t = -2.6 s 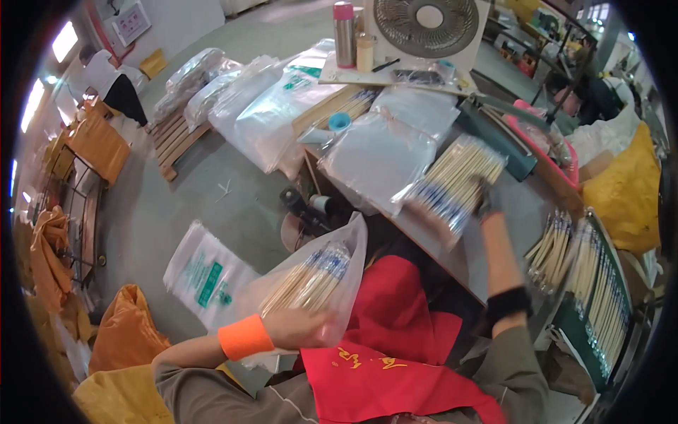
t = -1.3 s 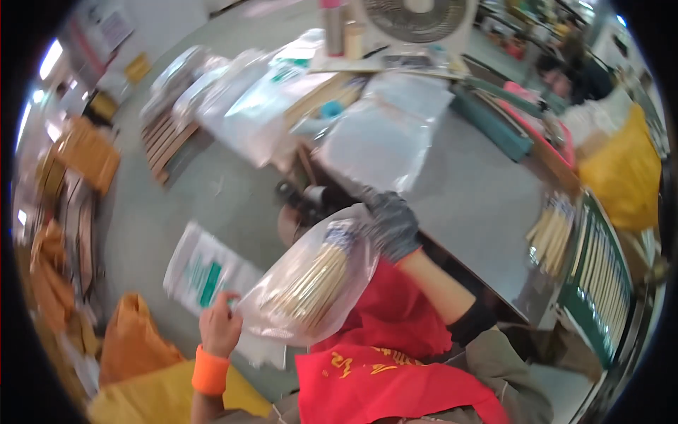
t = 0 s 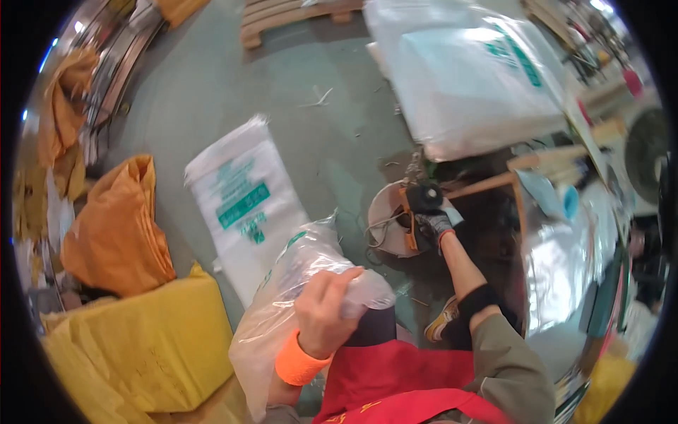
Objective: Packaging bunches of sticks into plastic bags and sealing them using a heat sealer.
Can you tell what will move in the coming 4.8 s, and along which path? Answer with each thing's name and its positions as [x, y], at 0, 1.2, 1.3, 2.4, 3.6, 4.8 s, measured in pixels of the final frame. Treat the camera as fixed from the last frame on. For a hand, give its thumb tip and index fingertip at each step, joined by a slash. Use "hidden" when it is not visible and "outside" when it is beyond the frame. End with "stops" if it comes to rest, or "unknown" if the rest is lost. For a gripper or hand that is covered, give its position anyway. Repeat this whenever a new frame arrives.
translucent sack with green print: [291, 313] [228, 318] [227, 317] [220, 324] [234, 311] outside
handheld bag stitching machine: [426, 210] [287, 280] [283, 277] [179, 354] [391, 226] hidden
left hand: [346, 287]/[352, 274] [277, 354]/[267, 345] [276, 357]/[268, 350] [209, 416]/[201, 414] [231, 404]/[237, 410] [132, 108]/[136, 120]
right hand: [417, 209]/[419, 198] [283, 337]/[302, 309] [282, 337]/[301, 311] [188, 382]/[194, 376] [383, 259]/[386, 242] [302, 36]/[299, 50]

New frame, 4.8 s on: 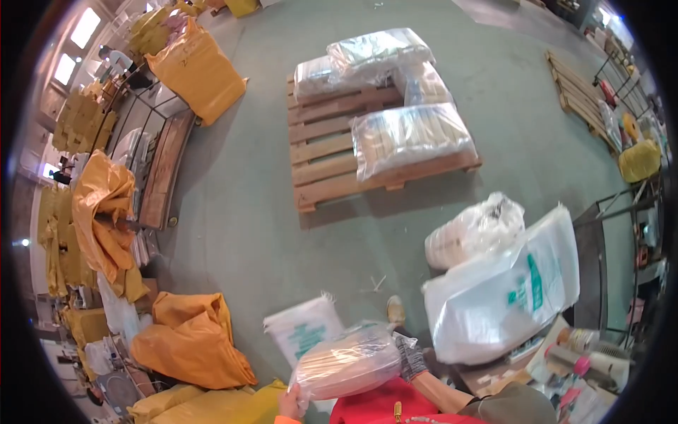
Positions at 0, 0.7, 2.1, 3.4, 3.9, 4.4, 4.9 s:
translucent sack with green print: [347, 363] [318, 103] [392, 315] stops
left hand: [296, 387]/[301, 391] [285, 104]/[288, 108] [404, 303]/[409, 302] outside/[504, 422] outside outside outside
right hand: [401, 337]/[397, 338] [362, 87]/[361, 87] [302, 411]/[301, 406] outside outside outside outside

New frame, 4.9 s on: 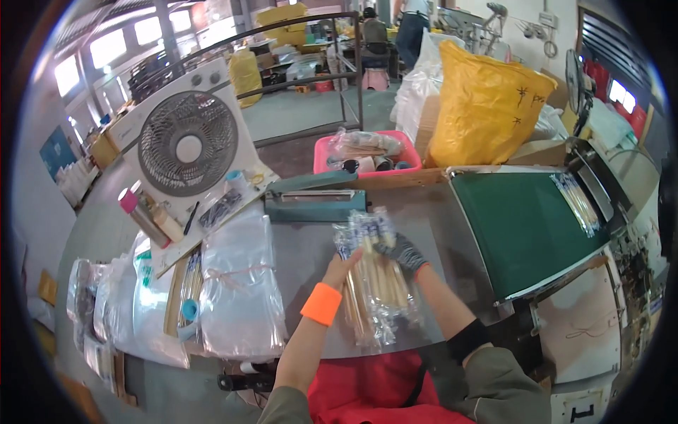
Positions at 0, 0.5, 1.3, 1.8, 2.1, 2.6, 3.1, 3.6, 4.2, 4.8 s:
bunch of wrapped chopsticks: [376, 278] [367, 386] [363, 399] [370, 395] [372, 396] [362, 393] [378, 382] [369, 377] [354, 285] [361, 308]
small clear plastic bag: hidden hidden [241, 311] [240, 307] [247, 308] [306, 316] [383, 333] [368, 356] [356, 277] [356, 300]
left hand: [363, 252]/[353, 246] [368, 383]/[346, 358] [264, 344]/[261, 341] [275, 328]/[275, 326] [246, 320]/[245, 319] [317, 346]/[321, 347] [343, 390]/[332, 376] [345, 419]/[350, 417] [296, 287]/[294, 283] [339, 310]/[322, 295]
right hand: [381, 245]/[390, 232] [393, 370]/[398, 347] [378, 348]/[363, 345] [380, 346]/[366, 341] [377, 346]/[362, 342] [339, 349]/[327, 341] [396, 398]/[402, 374] [402, 403]/[402, 400] [426, 273]/[421, 267] [370, 288]/[372, 278]

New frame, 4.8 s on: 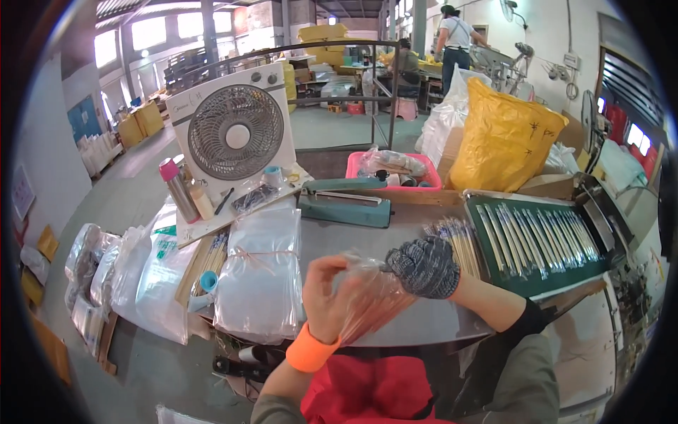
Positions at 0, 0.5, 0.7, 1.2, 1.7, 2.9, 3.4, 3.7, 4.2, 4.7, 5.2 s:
bunch of wrapped chopsticks: [373, 299] [354, 283] [338, 260] [357, 244] [368, 231] outside hidden hidden hidden hidden hidden
small clear plastic bag: [369, 291] [355, 271] [340, 253] [357, 241] [356, 248] outside hidden hidden hidden hidden hidden
left hand: [364, 279]/[350, 265] [352, 232]/[356, 236] [343, 210]/[350, 217] [269, 346]/[269, 346] outside outside outside outside [215, 300]/[201, 292] [198, 315]/[196, 309] outside
right hand: [389, 269]/[392, 260] [375, 177]/[379, 172] [371, 175]/[371, 170] [393, 184]/[394, 181] [362, 241]/[357, 254] outside outside [277, 386]/[275, 382] [201, 280]/[211, 274] [222, 297]/[223, 295] [223, 274]/[208, 266]

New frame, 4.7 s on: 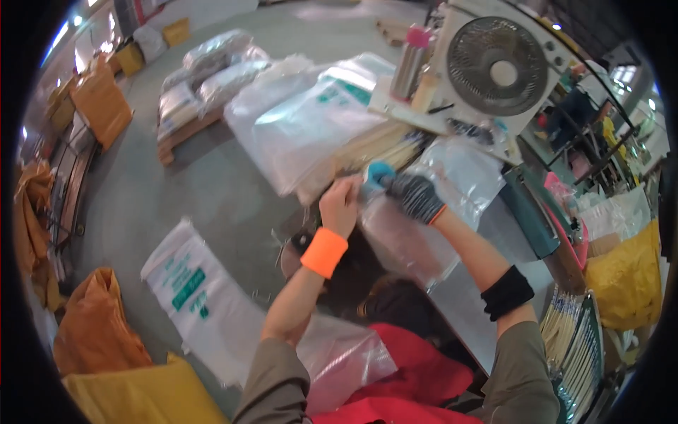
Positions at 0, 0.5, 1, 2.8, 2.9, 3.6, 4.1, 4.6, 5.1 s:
blue roll of labels: [378, 176] [398, 158] stops
bunch of wrapped chopsticks: [559, 323] [559, 323] [559, 323] [529, 309] [527, 307] [500, 325] [461, 383] [454, 384] [449, 384]
left hand: [355, 187]/[358, 180] [259, 330]/[261, 328] [335, 278]/[342, 263] [500, 300]/[499, 267] [500, 299]/[497, 267] [498, 318]/[489, 284] [467, 369]/[467, 343] [445, 304]/[449, 295] [423, 225]/[423, 221]
right hand: [388, 188]/[387, 185] [414, 171]/[407, 151] [489, 375]/[499, 366] [571, 348]/[574, 351] [564, 340]/[569, 342] [501, 319]/[508, 309] [488, 356]/[494, 336] [474, 352]/[473, 337] [480, 347]/[478, 333]

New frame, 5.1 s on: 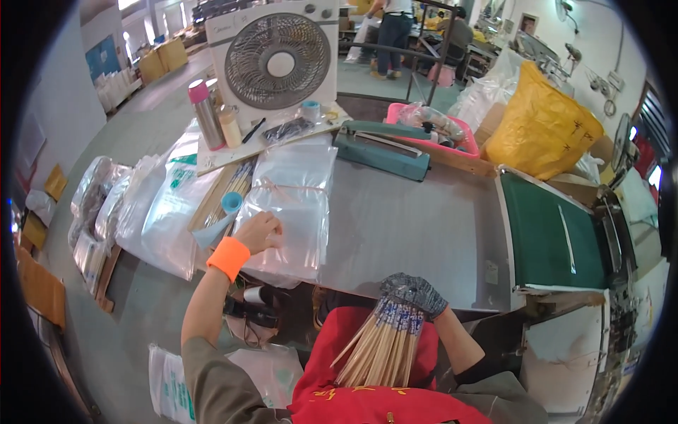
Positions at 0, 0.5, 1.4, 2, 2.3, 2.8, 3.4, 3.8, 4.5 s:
bunch of wrapped chopsticks: [383, 344] [380, 346] [394, 338] [415, 276] [423, 238] [446, 234] [442, 284] [441, 243] [390, 220]
small clear plastic bag: [286, 223] [343, 247] [411, 285] [416, 277] [422, 238] [451, 229] [443, 279] [447, 236] [391, 210]
left hand: [277, 238]/[275, 235] [364, 277]/[364, 277] [373, 322]/[376, 317] [363, 269]/[368, 262] [387, 220]/[392, 214] [405, 213]/[402, 201] [419, 264]/[427, 246] [414, 210]/[410, 197] [392, 184]/[392, 181]
right hand: [398, 295]/[387, 285] [390, 298]/[375, 288] [417, 342]/[419, 333] [452, 280]/[454, 273] [466, 240]/[461, 234] [515, 221]/[505, 215] [430, 265]/[424, 231] [499, 226]/[510, 188] [417, 128]/[420, 121]

